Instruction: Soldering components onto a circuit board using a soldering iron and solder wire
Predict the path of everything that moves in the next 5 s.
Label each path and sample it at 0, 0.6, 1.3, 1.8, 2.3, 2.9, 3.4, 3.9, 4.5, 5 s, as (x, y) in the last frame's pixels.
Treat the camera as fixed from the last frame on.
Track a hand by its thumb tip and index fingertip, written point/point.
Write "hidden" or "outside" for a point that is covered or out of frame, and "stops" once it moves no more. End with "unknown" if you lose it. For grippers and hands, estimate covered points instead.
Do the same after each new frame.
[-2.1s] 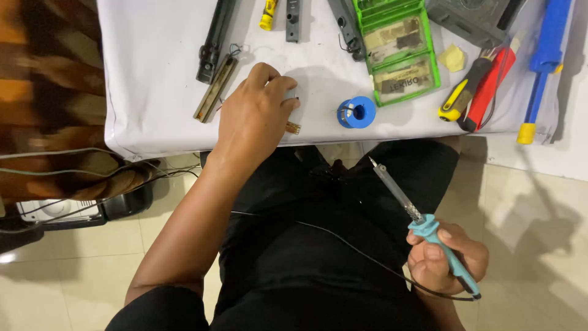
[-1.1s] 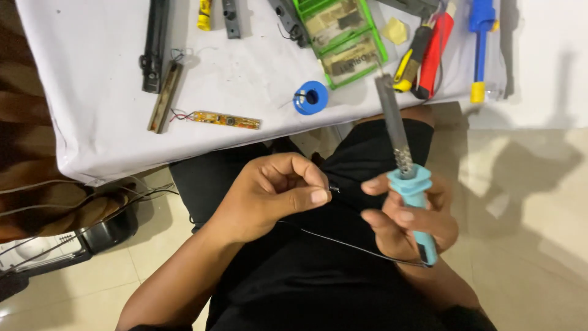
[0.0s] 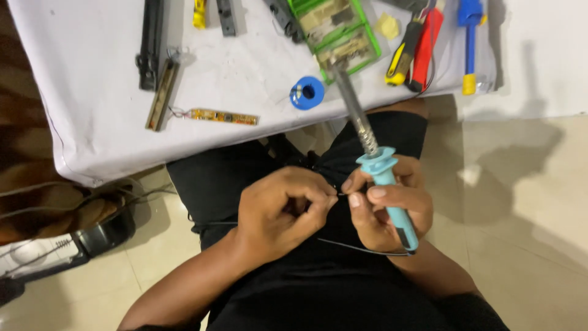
light blue soldering iron: (376, 160) (382, 165) (390, 166) (388, 170) (416, 203) (388, 154) (363, 162) (372, 169) (370, 169) (363, 166)
tiny black component with wire leads: (339, 193) (338, 192) (338, 194) (335, 199) (235, 137) (258, 130) (323, 191) (334, 194) stops
left hand: (331, 198)/(327, 198) (328, 190)/(321, 177) (332, 197)/(332, 182) (326, 199)/(323, 197) (225, 136)/(228, 136) (252, 130)/(249, 127) (313, 189)/(312, 188) (327, 190)/(324, 186) (327, 195)/(326, 189) (324, 197)/(328, 189)
right hand: (354, 197)/(378, 195) (340, 203)/(379, 201) (349, 203)/(388, 197) (348, 201)/(384, 197) (401, 210)/(420, 226) (393, 193)/(392, 176) (330, 198)/(362, 189) (339, 201)/(370, 194) (337, 201)/(367, 198) (330, 204)/(360, 199)

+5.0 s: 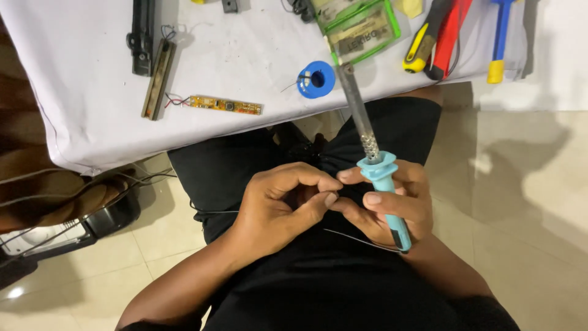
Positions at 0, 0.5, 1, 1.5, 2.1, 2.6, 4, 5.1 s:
light blue soldering iron: (376, 164) (377, 162) (403, 166) (398, 172) (396, 176) (368, 183) (353, 183) (420, 224)
tiny black component with wire leads: (338, 194) (337, 194) (346, 189) (344, 186) (353, 185) (343, 187) hidden (324, 166)
left hand: (333, 195)/(336, 187) (332, 194)/(325, 161) (338, 199)/(338, 190) (337, 188)/(338, 190) (347, 185)/(344, 191) (333, 185)/(331, 192) (330, 182)/(327, 189) (315, 167)/(313, 173)
right hand: (338, 201)/(372, 200) (351, 193)/(377, 193) (363, 189)/(396, 199) (361, 191)/(394, 208) (367, 201)/(380, 198) (357, 212)/(358, 203) (350, 213)/(357, 205) (449, 238)/(448, 227)

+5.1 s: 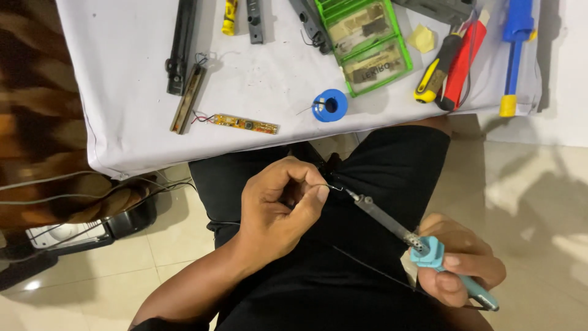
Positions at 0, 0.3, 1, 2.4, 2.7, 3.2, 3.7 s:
light blue soldering iron: (424, 250) (425, 249) (416, 245) (396, 209) (436, 244) (429, 258) (428, 259)
tiny black component with wire leads: (331, 187) (342, 187) (327, 185) (323, 175) (324, 194) (330, 201) (330, 203)
left hand: (323, 187)/(320, 193) (334, 188)/(332, 192) (324, 186)/(320, 192) (312, 178)/(309, 185) (317, 188)/(314, 195) (324, 202)/(323, 206) (325, 205)/(324, 208)
right hand: (453, 267)/(452, 255) (453, 272)/(447, 258) (443, 265)/(439, 252) (420, 223)/(412, 226) (455, 250)/(450, 244) (461, 279)/(453, 262) (460, 280)/(453, 266)

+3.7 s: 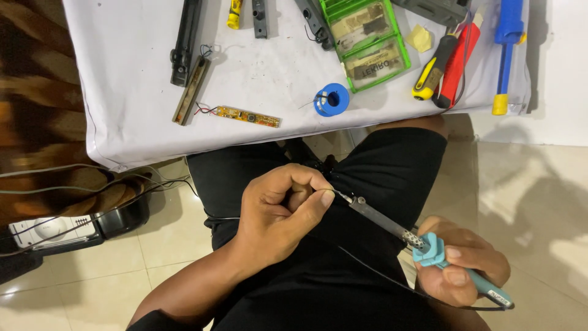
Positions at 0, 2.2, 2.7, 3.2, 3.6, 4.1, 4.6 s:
light blue soldering iron: (426, 248) (427, 233) (404, 200) (400, 193) (393, 183) (370, 154) (323, 151)
narrow orange circuit board: (248, 117) (248, 117) (250, 108) (254, 95) (263, 114) (248, 104) (248, 104)
tiny black component with wire leads: (334, 190) (304, 195) (256, 127) (264, 104) (275, 121) (291, 145) (294, 169)
left hand: (329, 192)/(328, 195) (298, 186)/(302, 188) (247, 134)/(249, 131) (255, 107)/(255, 104) (255, 119)/(254, 116) (284, 144)/(280, 149) (293, 169)/(289, 168)
right hand: (458, 268)/(451, 254) (425, 246)/(414, 246) (424, 237)/(412, 218) (423, 227)/(409, 208) (413, 214)/(401, 199) (336, 183)/(364, 184) (296, 173)/(313, 177)

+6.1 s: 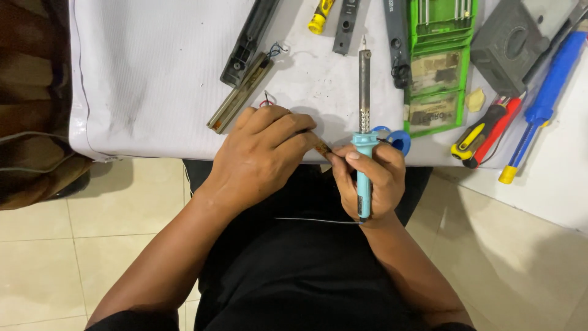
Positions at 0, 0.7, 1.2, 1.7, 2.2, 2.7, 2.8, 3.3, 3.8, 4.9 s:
light blue soldering iron: (365, 139) (386, 165) (398, 239) (428, 256) (413, 245) (408, 233) (407, 232) (409, 231) (409, 232) (404, 227)
narrow orange circuit board: (312, 141) (311, 141) (326, 144) (345, 150) (350, 143) (352, 136) (355, 136) (362, 134) (368, 136) (369, 130)
left hand: (309, 138)/(312, 141) (307, 135)/(313, 138) (329, 159)/(323, 138) (336, 162)/(333, 134) (332, 158)/(335, 153) (336, 155)/(332, 144) (340, 155)/(332, 143) (332, 146)/(336, 148) (332, 153)/(335, 147) (330, 146)/(336, 144)
right hand: (336, 154)/(348, 155) (349, 188)/(370, 182) (416, 264)/(400, 258) (444, 284)/(431, 269) (431, 266)/(415, 257) (426, 257)/(413, 248) (427, 257)/(410, 247) (429, 257)/(412, 243) (429, 259)/(413, 245) (428, 253)/(410, 241)

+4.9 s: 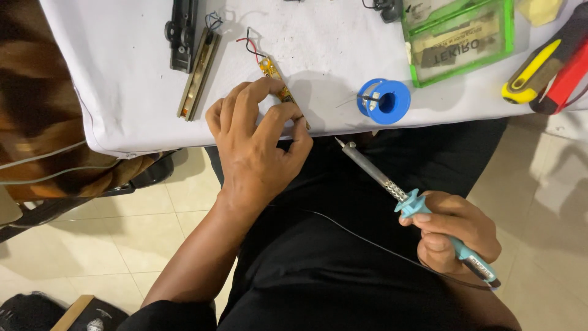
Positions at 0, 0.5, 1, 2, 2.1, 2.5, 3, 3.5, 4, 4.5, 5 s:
light blue soldering iron: (410, 203) (409, 204) (416, 219) (482, 254) (483, 249) (486, 238) (505, 248) (516, 240) (501, 218) (476, 202) (486, 232)
left hand: (294, 116)/(294, 113) (295, 118)/(295, 113) (297, 120)/(297, 120) (312, 126)/(299, 94) (317, 125)/(299, 91) (357, 104)/(354, 83) outside outside outside (171, 30)/(172, 26) (283, 56)/(290, 41)
right hand: (437, 235)/(420, 219) (439, 236)/(422, 222) (444, 256)/(422, 234) (507, 290)/(482, 263) (507, 288)/(481, 261) (496, 276)/(487, 254) (510, 287)/(504, 263) (495, 263)/(525, 273) (471, 227)/(509, 239) (484, 221)/(466, 217) (493, 268)/(487, 249)

